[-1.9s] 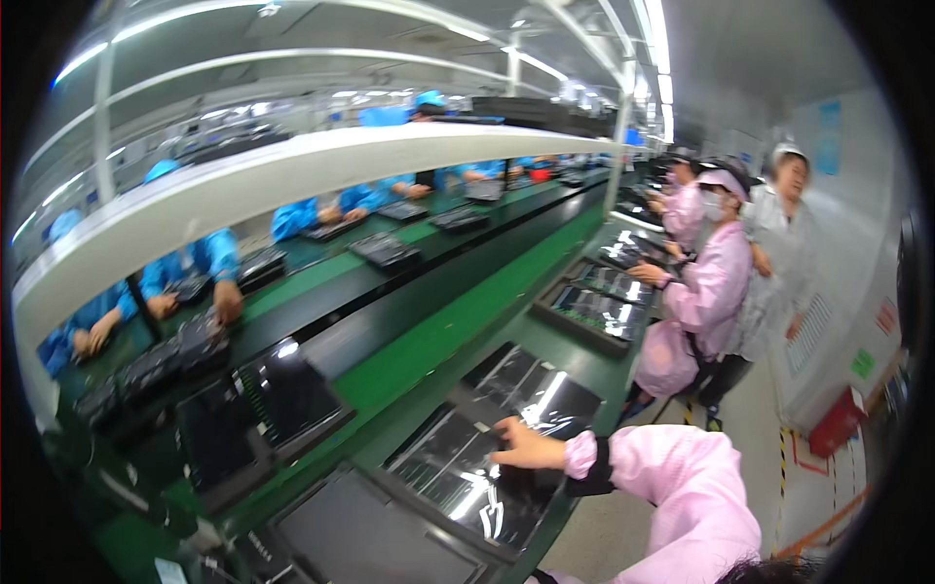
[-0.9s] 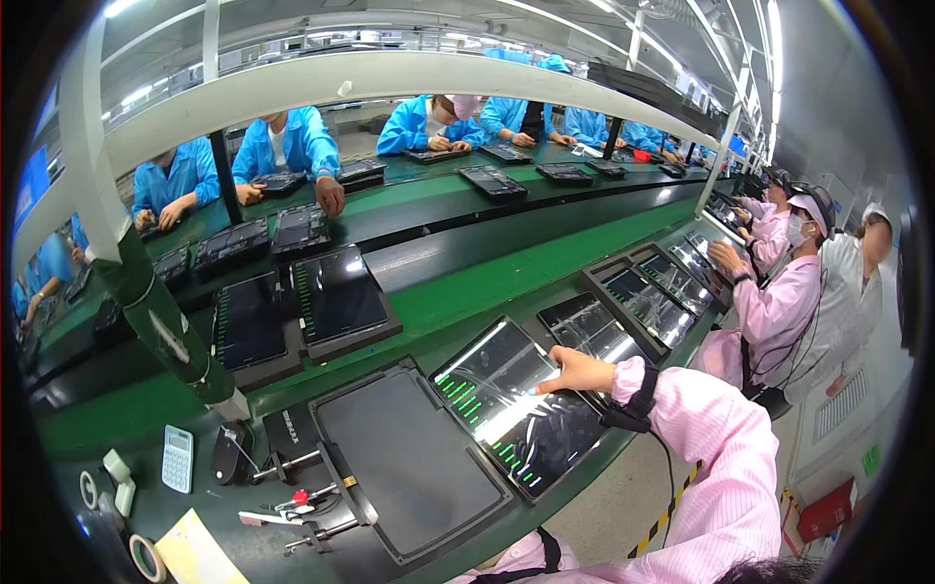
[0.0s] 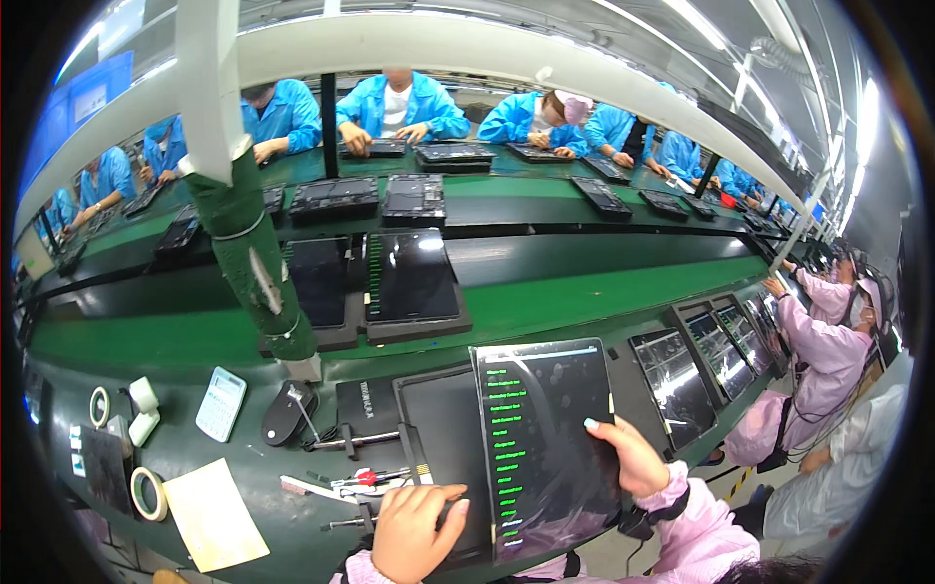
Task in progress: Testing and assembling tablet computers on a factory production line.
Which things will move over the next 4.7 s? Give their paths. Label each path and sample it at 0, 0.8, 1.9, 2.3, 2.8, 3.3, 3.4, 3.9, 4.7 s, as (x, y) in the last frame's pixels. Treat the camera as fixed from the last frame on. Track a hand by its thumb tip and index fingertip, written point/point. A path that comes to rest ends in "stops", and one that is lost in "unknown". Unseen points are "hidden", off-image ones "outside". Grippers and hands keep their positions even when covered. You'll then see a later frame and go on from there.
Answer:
tablet with green test list: (548, 445) (520, 481) (493, 456) (493, 451) (496, 455) (500, 458) (500, 459) (496, 458) (490, 452)
left hand: (460, 505)/(456, 494) (452, 515)/(443, 487) (419, 502)/(446, 497) (346, 495)/(386, 489) (385, 483)/(377, 462) (379, 489)/(371, 479) (381, 491)/(372, 481) (391, 489)/(381, 476) (299, 440)/(293, 404)
right hand: (590, 422)/(575, 416) (579, 437)/(552, 432) (554, 398)/(521, 424) (554, 394)/(526, 413) (566, 405)/(553, 423) (570, 426)/(557, 431) (569, 426)/(557, 433) (564, 427)/(560, 443) (568, 423)/(548, 427)

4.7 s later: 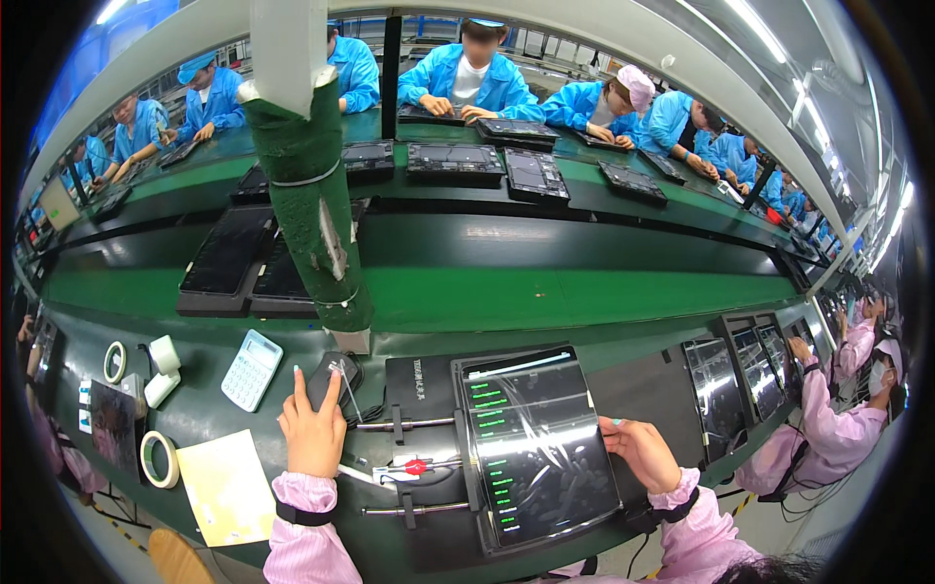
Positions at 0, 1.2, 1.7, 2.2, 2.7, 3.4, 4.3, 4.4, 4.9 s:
tablet with green test list: (538, 445) (650, 418) stops
tablet with pink and blue wallpaper: (716, 396) (716, 396) (710, 404) (730, 392) (600, 441) (537, 445) (539, 450) (540, 450) (532, 446)
left hand: (333, 414)/(331, 375) (295, 400)/(291, 374) (296, 400)/(290, 373) (309, 403)/(302, 376) (346, 433)/(325, 395) (424, 575)/(429, 553) (404, 472)/(399, 463) stops
right hand: (619, 423)/(596, 424) (749, 392)/(742, 402) (752, 407)/(737, 414) (769, 387)/(753, 384) (669, 421)/(647, 422) (622, 430)/(603, 431) (606, 444)/(606, 439) (606, 446)/(605, 439) (509, 536)/(490, 505)

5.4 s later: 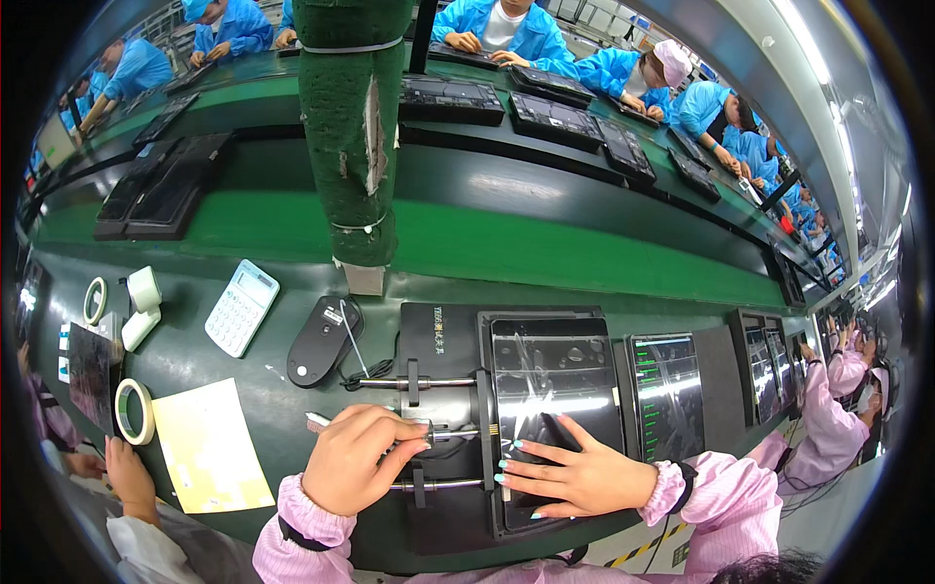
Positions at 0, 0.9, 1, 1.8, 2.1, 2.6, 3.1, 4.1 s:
right hand: (536, 515)/(504, 481) (631, 403)/(631, 362) (632, 392)/(631, 358) (609, 328)/(612, 340) (620, 343)/(628, 347) (623, 416)/(621, 405) (621, 414)/(616, 403) (648, 415)/(631, 401)

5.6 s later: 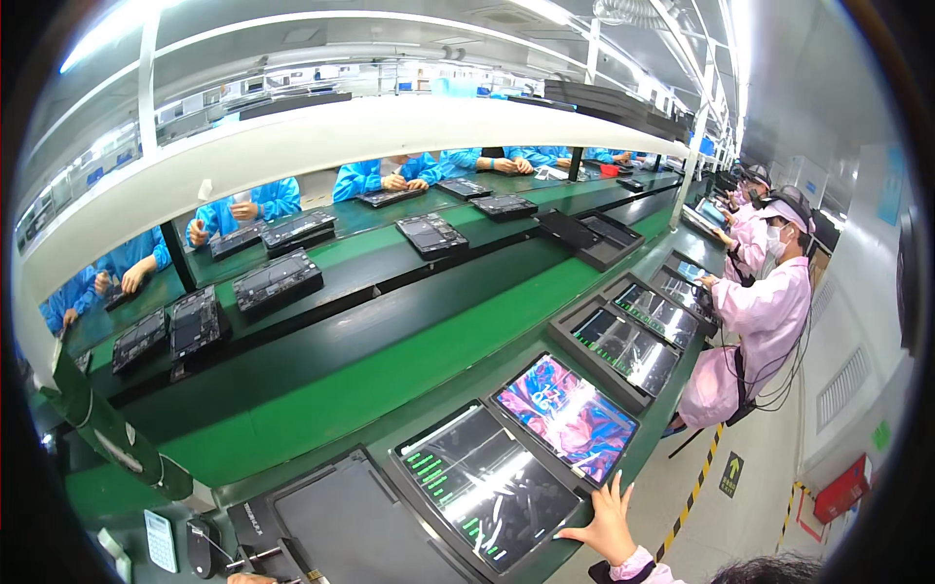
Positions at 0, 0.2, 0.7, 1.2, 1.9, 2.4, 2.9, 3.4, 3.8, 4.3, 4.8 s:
tablet with green test list: (486, 486) (429, 446) (330, 424) (123, 483) stops
tablet with pink and blue wallpaper: (567, 418) (514, 381) (468, 321) (401, 322) stops
black foam tray: (529, 448) (476, 413) (436, 338) (374, 342) stops
black foam tray: (634, 336) (634, 336) (634, 336) (634, 336) (588, 381) (526, 443) (541, 421) stops
tablet with green test list: (622, 350) (622, 350) (622, 350) (622, 350) (573, 404) (488, 480) (502, 475) (456, 531) (427, 554) (424, 554) (402, 541)
tablet with green test list: (654, 314) (654, 314) (654, 314) (654, 314) (632, 355) (576, 414) stops
left hand: (283, 578)/(279, 577) (267, 582)/(263, 582) (304, 571)/(297, 569) outside/(284, 582) (288, 583)/(286, 581) (288, 580)/(285, 581) outside/(279, 580) outside/(392, 577) (380, 579)/(378, 582) outside outside/(356, 580)
right hand: (553, 535)/(588, 485) (509, 489)/(551, 444) (460, 373)/(490, 360) (537, 351)/(556, 346) (519, 427)/(535, 412) (538, 451)/(556, 422) (553, 442)/(554, 433) (579, 496)/(518, 486) (554, 524)/(500, 505) (509, 516)/(478, 515) (475, 520)/(454, 514)

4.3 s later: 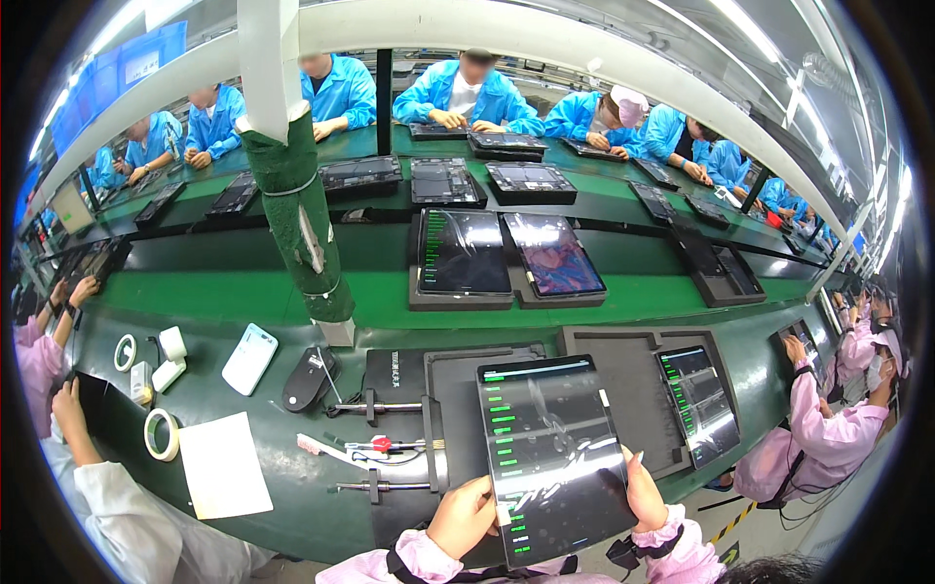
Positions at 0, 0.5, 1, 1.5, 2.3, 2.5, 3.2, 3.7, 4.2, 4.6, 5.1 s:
tablet with green test list: (555, 457) (539, 439) (616, 411) (640, 394) stops
tablet with purple bubble wallpaper: hidden hidden (206, 466) (206, 466) (246, 469) (247, 473) (245, 515) (551, 512) (575, 480) (535, 443) (493, 431)
left hand: (502, 494)/(509, 486) (471, 491)/(467, 463) (435, 510)/(437, 499) (334, 535)/(338, 521) (223, 499)/(191, 494) (224, 505)/(194, 504) (203, 547)/(225, 556) (467, 559)/(463, 557) (511, 537)/(518, 534) (379, 452)/(375, 443) (401, 457)/(394, 444)
right hand: (638, 450)/(598, 446) (614, 441)/(585, 434) (693, 401)/(672, 400) (706, 373)/(681, 377) (748, 426)/(723, 425) (738, 425)/(713, 425) (721, 450)/(687, 455) (618, 455)/(577, 427) (630, 438)/(604, 428) (601, 400)/(571, 411) (597, 399)/(573, 403)

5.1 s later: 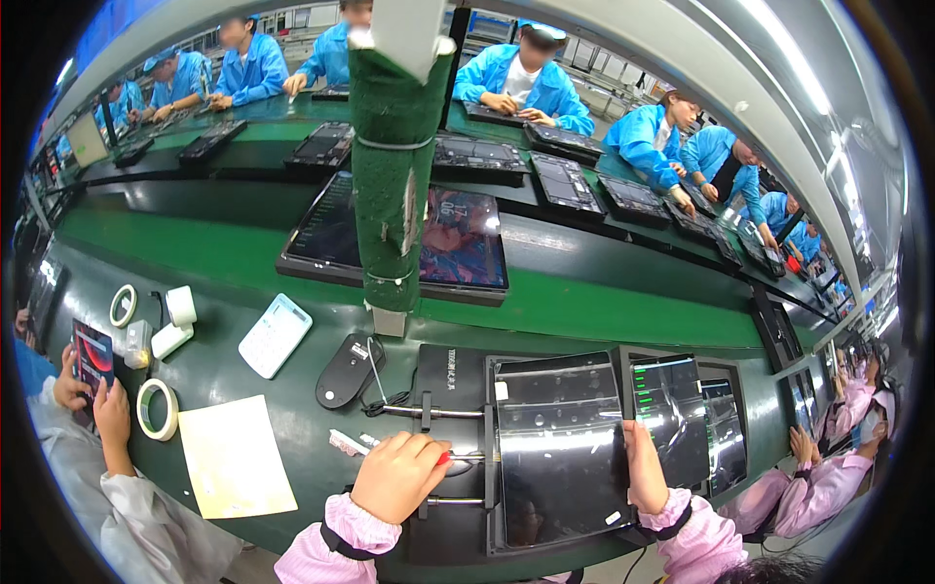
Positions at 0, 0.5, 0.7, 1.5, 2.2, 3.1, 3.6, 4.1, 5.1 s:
left hand: (448, 465)/(444, 451) (448, 469)/(449, 444) (448, 470)/(449, 444) (443, 468)/(443, 439) (445, 467)/(443, 445) (437, 468)/(432, 451) (446, 469)/(449, 444) (425, 453)/(421, 435) (342, 395)/(338, 356)
right hand: (641, 420)/(616, 420) (630, 431)/(617, 436) (612, 443)/(611, 431) (623, 379)/(606, 370) (630, 443)/(635, 428) (617, 457)/(612, 450) (609, 462)/(609, 449) (604, 467)/(610, 450) (594, 473)/(597, 451)

